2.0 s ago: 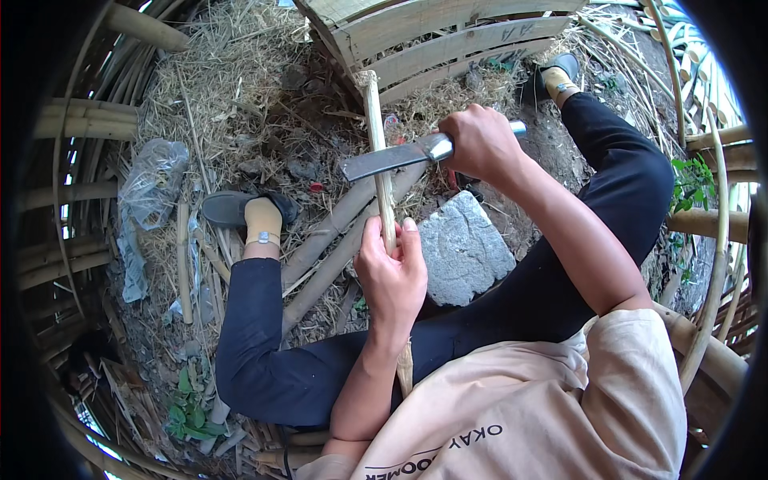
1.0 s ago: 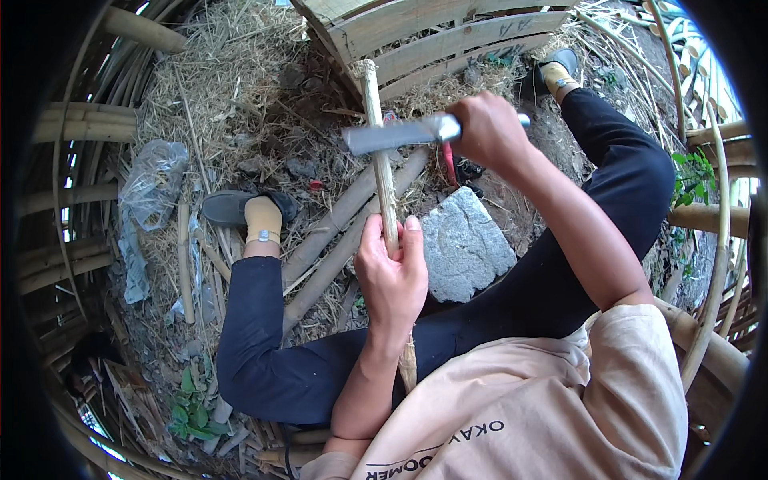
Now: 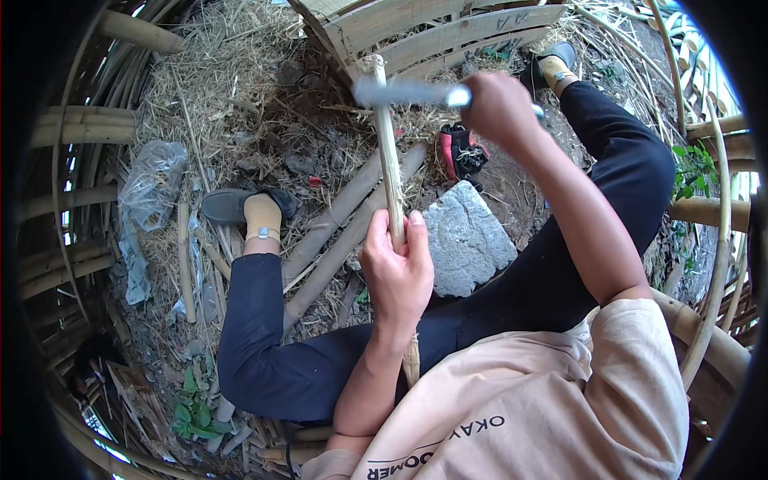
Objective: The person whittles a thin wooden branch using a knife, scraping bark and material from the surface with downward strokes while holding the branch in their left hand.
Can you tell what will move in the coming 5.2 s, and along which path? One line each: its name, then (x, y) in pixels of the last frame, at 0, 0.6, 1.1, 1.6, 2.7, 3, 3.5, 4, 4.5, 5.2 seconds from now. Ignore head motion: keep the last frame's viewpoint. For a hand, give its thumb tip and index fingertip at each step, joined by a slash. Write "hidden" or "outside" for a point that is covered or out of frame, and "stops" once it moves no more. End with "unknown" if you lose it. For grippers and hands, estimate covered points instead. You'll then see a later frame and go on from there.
thin wooden branch: (396, 216) (386, 214) (399, 219) (389, 205) (400, 202) (404, 211) (417, 211) (394, 206) stops
broad-bladed metal knife: (444, 95) (428, 148) (451, 96) (430, 138) (431, 146) (433, 149) (469, 70) (429, 158) (434, 111) (431, 154)
left hand: (421, 214)/(413, 230) (405, 209)/(404, 225) (425, 217)/(415, 232) (405, 205)/(407, 216) (407, 211)/(404, 232) (437, 225)/(419, 231) (445, 223)/(431, 236) (412, 210)/(414, 217) (433, 229)/(416, 240) (419, 212)/(416, 221)
right hand: (470, 101)/(466, 96) (456, 154)/(448, 145) (478, 104)/(475, 100) (454, 142)/(446, 133) (461, 150)/(454, 141) (462, 154)/(463, 144) (486, 83)/(476, 65) (454, 160)/(452, 152) (462, 122)/(456, 114) (458, 160)/(457, 151)

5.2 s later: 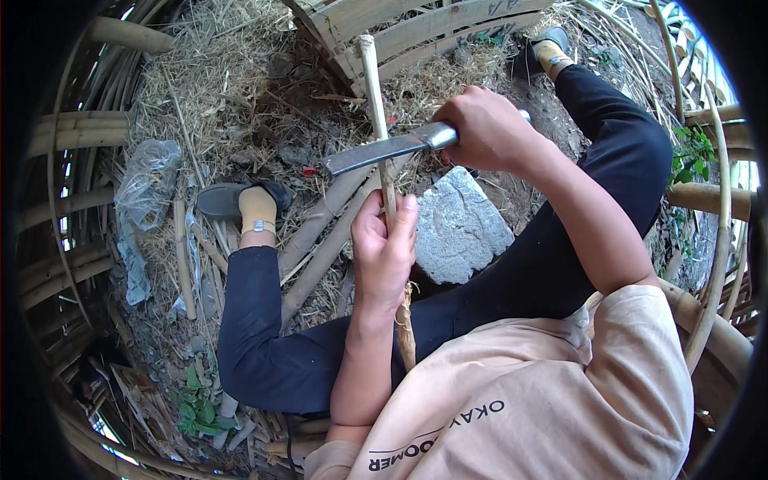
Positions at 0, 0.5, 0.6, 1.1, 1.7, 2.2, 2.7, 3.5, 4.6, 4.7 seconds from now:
thin wooden branch: (389, 196) (388, 199) (389, 200) (390, 199) (409, 196) (376, 195) (377, 199) (379, 201) stops
broad-bladed metal knife: (424, 139) (420, 145) (421, 145) (421, 141) (453, 49) (434, 96) (420, 137) (420, 136) (420, 129) (420, 126)
left hand: (412, 197)/(409, 207) (415, 201)/(405, 212) (417, 205)/(407, 216) (427, 212)/(409, 223) (436, 213)/(426, 224) (397, 199)/(397, 209) (406, 210)/(397, 222) (398, 202)/(396, 215) (413, 206)/(407, 220) (413, 207)/(406, 220)
right hand: (451, 144)/(450, 136) (452, 150)/(450, 141) (449, 150)/(447, 141) (440, 139)/(438, 129) (469, 60)/(460, 46) (457, 102)/(449, 91) (446, 135)/(440, 124) (449, 136)/(448, 128) (447, 131)/(446, 125) (447, 126)/(446, 119)

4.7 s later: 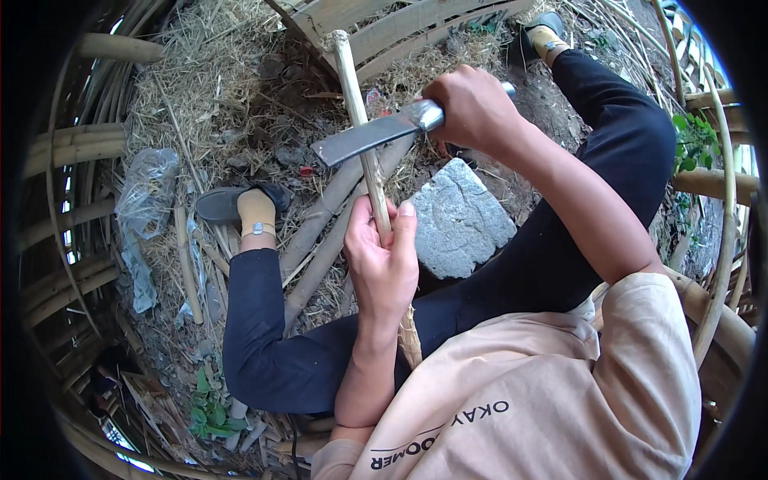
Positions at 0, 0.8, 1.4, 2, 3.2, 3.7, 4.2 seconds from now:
broad-bladed metal knife: (413, 119) (402, 126) (413, 131) (409, 98) (442, 49) (409, 96) (415, 84)
left hand: (407, 203)/(401, 218) (396, 192)/(393, 197) (390, 185)/(389, 203) (391, 182)/(386, 199) (405, 189)/(404, 200) (388, 184)/(393, 200) (413, 197)/(410, 204)
right hand: (441, 117)/(439, 111) (430, 130)/(433, 119) (429, 141)/(442, 130) (432, 105)/(434, 99) (452, 63)/(460, 60) (422, 104)/(430, 94) (436, 92)/(432, 87)

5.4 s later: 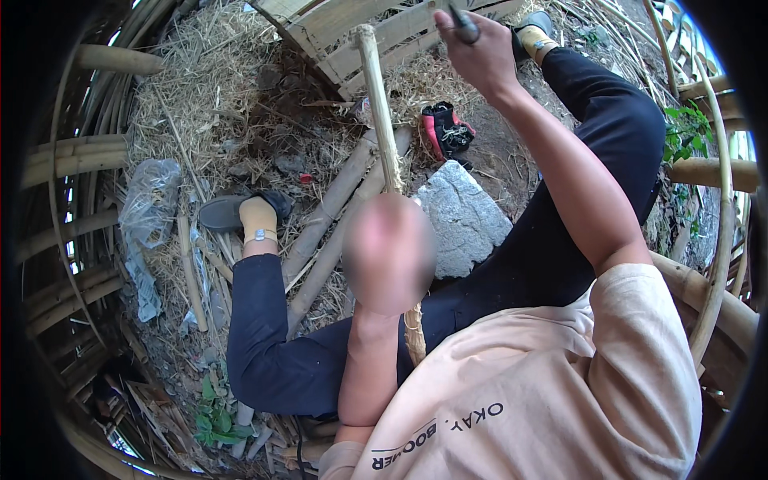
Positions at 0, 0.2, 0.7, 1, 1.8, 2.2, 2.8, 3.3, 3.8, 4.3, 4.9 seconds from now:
thin wooden branch: (394, 185) (385, 194) (384, 204) (386, 202) (390, 188) (396, 184) (388, 193) (395, 183) (389, 197) (378, 199) (373, 199)
broad-bladed metal knife: (462, 24) (443, 37) (402, 86) (402, 76) (415, 79) (422, 38) (410, 66) (425, 47) (425, 61) (417, 67) (410, 72)
left hand: (412, 201)/(415, 210) (400, 199)/(401, 212) (415, 211)/(402, 220) (419, 209)/(407, 217) (420, 212)/(412, 220) (426, 204)/(418, 214) (403, 205)/(402, 218) (413, 203)/(413, 213) (416, 202)/(410, 210) (409, 202)/(401, 214) (401, 205)/(394, 221)
right hand: (434, 24)/(443, 31) (417, 46)/(423, 48) (426, 98)/(419, 86) (428, 80)/(419, 67) (441, 92)/(432, 79) (435, 39)/(437, 24) (413, 77)/(411, 66) (449, 57)/(437, 35) (449, 72)/(440, 57) (444, 79)/(438, 68) (436, 81)/(429, 71)

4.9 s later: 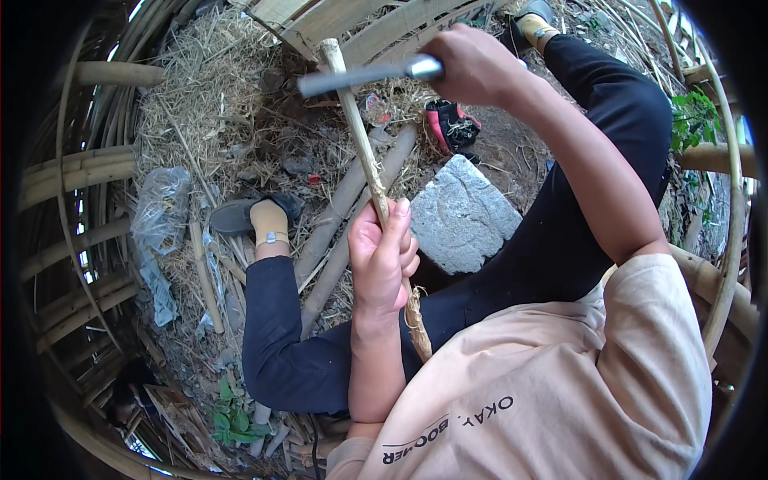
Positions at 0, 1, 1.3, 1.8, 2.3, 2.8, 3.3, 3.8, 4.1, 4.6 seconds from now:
thin wooden branch: (379, 198) (385, 199) (387, 202) (382, 199) (372, 193) (373, 192) (358, 200) (372, 200) (375, 204) (390, 198)
broad-bladed metal knife: (412, 67) (422, 76) (424, 75) (428, 56) (419, 88) (418, 99) (416, 111) (407, 130) (409, 134) (431, 50)
left hand: (408, 203)/(402, 219) (409, 199)/(404, 214) (412, 202)/(405, 214) (405, 194)/(403, 210) (386, 189)/(386, 195) (384, 186)/(383, 178) (369, 186)/(375, 185) (393, 191)/(399, 197) (409, 201)/(405, 206) (432, 214)/(423, 219)
right hand: (439, 75)/(431, 65) (446, 66)/(434, 58) (448, 73)/(440, 64) (458, 65)/(445, 55) (430, 100)/(439, 85) (432, 111)/(438, 94) (433, 117)/(436, 102) (426, 136)/(433, 125) (440, 135)/(437, 123) (454, 60)/(445, 48)

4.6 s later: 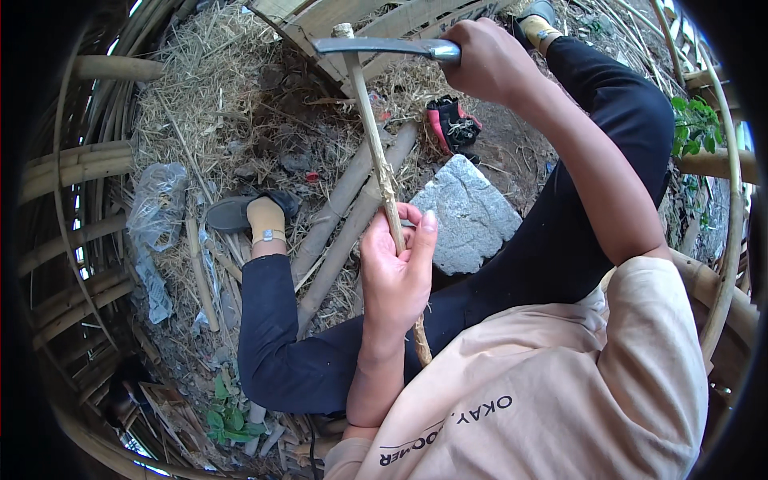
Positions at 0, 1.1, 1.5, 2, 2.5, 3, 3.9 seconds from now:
thin wooden branch: (389, 198) (385, 197) (383, 198) (365, 200) (375, 201) (377, 197) (365, 196)
broad-bladed metal knife: (432, 49) (413, 80) (403, 98) (401, 124) (399, 136) (399, 131) (402, 140)
left hand: (432, 215)/(422, 219) (422, 208)/(414, 215) (407, 194)/(403, 201) (387, 190)/(384, 198) (395, 192)/(393, 204) (393, 192)/(397, 206) (376, 190)/(382, 203)
right hand: (454, 60)/(446, 48) (437, 88)/(436, 81) (434, 109)/(430, 96) (418, 140)/(426, 119) (422, 143)/(431, 131) (427, 121)/(430, 116) (432, 138)/(432, 130)

